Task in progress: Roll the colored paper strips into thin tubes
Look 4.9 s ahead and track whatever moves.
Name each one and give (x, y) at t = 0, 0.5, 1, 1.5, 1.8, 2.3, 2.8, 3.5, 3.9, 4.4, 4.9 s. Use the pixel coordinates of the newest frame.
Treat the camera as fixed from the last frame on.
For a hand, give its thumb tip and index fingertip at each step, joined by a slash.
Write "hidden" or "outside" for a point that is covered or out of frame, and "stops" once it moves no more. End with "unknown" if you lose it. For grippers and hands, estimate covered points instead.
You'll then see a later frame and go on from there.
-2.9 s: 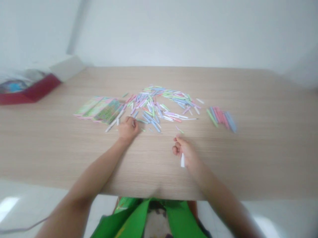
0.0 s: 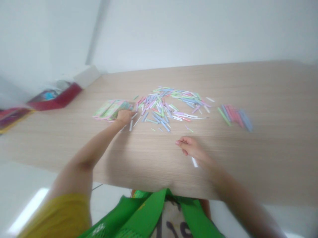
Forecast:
white pen barrel tube: (194, 161) (193, 154) (190, 153) (188, 154) (188, 154) (188, 155) (188, 155) (190, 158) (190, 160) (190, 161) (192, 157)
short white pen piece: hidden (142, 109) (174, 132) (175, 133) (176, 134) (176, 135) (178, 136) (179, 137) (181, 141) (181, 141) (176, 135)
left hand: (130, 116)/(134, 116) (145, 109)/(143, 110) (174, 130)/(172, 131) (175, 132)/(174, 133) (176, 133)/(174, 133) (176, 133)/(174, 133) (177, 137)/(174, 137) (179, 141)/(176, 138) (180, 144)/(178, 141) (181, 143)/(182, 140) (178, 137)/(180, 138)
right hand: (174, 141)/(179, 146) (180, 134)/(182, 139) (179, 133)/(181, 138) (179, 134)/(182, 139) (179, 134)/(182, 138) (178, 135)/(182, 138) (179, 135)/(182, 139) (186, 130)/(182, 144) (186, 130)/(183, 147) (183, 131)/(185, 147) (191, 128)/(184, 139)

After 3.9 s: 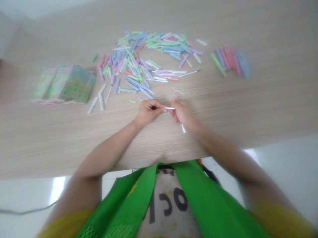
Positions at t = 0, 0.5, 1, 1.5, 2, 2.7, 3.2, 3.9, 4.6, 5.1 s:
white pen barrel tube: (183, 128) (183, 128) (184, 123) (194, 115) (179, 123) hidden hidden hidden (178, 117) (167, 118)
short white pen piece: (169, 108) (169, 108) (161, 102) (173, 122) (167, 109) hidden hidden (165, 109) (162, 113) (158, 104)
left hand: (169, 112)/(165, 109) (169, 110)/(170, 106) (164, 104)/(167, 105) (173, 122)/(176, 122) (170, 113)/(171, 114) (168, 115)/(169, 118) (166, 111)/(166, 122) (166, 112)/(165, 120) (165, 119)/(160, 118) (161, 111)/(156, 110)
right hand: (173, 92)/(172, 115) (170, 94)/(175, 114) (180, 88)/(172, 104) (210, 81)/(201, 87) (180, 104)/(176, 106) (164, 110)/(165, 116) (160, 112)/(165, 122) (178, 101)/(172, 102) (171, 111)/(166, 110) (167, 121)/(164, 120)

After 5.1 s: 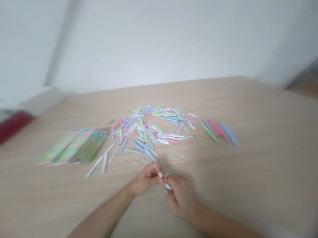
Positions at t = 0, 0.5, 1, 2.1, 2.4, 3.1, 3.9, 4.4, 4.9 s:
white pen barrel tube: (169, 187) (168, 185) (175, 175) (180, 179) (179, 183) (182, 170) (180, 170) stops
short white pen piece: (160, 175) (174, 148) stops
left hand: (164, 181)/(158, 177) (165, 172)/(167, 167) (157, 163)/(161, 163) (169, 180)/(167, 179) (168, 186)/(168, 182) (135, 127)/(136, 125) (131, 134)/(134, 132) (140, 136)/(146, 133) (131, 137)/(136, 135)
right hand: (169, 192)/(165, 189) (170, 192)/(169, 193) (170, 175)/(175, 184) (170, 175)/(170, 176) (169, 178)/(172, 183) (173, 164)/(178, 173) (171, 166)/(177, 175) stops

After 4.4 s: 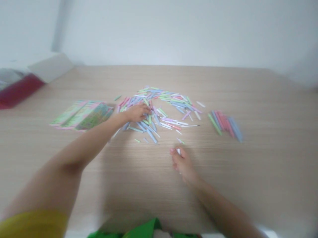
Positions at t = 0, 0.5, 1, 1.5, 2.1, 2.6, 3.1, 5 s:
left hand: (144, 117)/(150, 115) (135, 117)/(140, 116) (129, 107)/(128, 101) (145, 113)/(144, 111) (143, 105)/(131, 100) (153, 110)/(142, 107) (120, 109)/(120, 110) (134, 111)/(132, 112)

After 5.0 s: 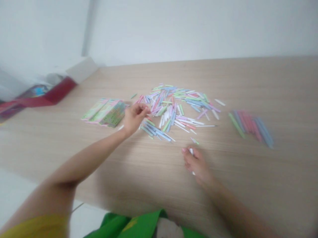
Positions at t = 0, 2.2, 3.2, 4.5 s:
white pen barrel tube: (192, 154) (188, 162) (188, 169) (199, 163)
short white pen piece: (148, 115) (175, 158) (177, 159) (185, 166)
right hand: (182, 147)/(189, 156) (177, 156)/(182, 158) (187, 153)/(189, 172) (215, 145)/(202, 155)

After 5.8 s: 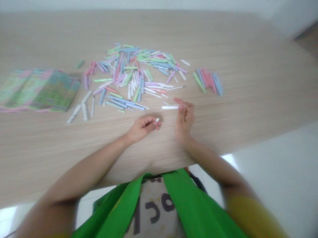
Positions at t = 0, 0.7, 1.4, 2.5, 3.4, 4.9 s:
white pen barrel tube: (171, 107) (167, 116) (166, 115) (161, 116) (156, 118) (186, 121)
short white pen piece: (158, 120) (155, 117) (151, 116) (148, 116) hidden hidden
left hand: (159, 123)/(160, 125) (158, 122)/(158, 121) (153, 120)/(153, 114) (152, 117)/(146, 118) (160, 131)/(155, 108) (150, 117)/(145, 108)
right hand: (183, 103)/(175, 102) (172, 106)/(172, 113) (172, 104)/(171, 113) (173, 108)/(168, 114) (159, 109)/(158, 123) (197, 103)/(176, 118)

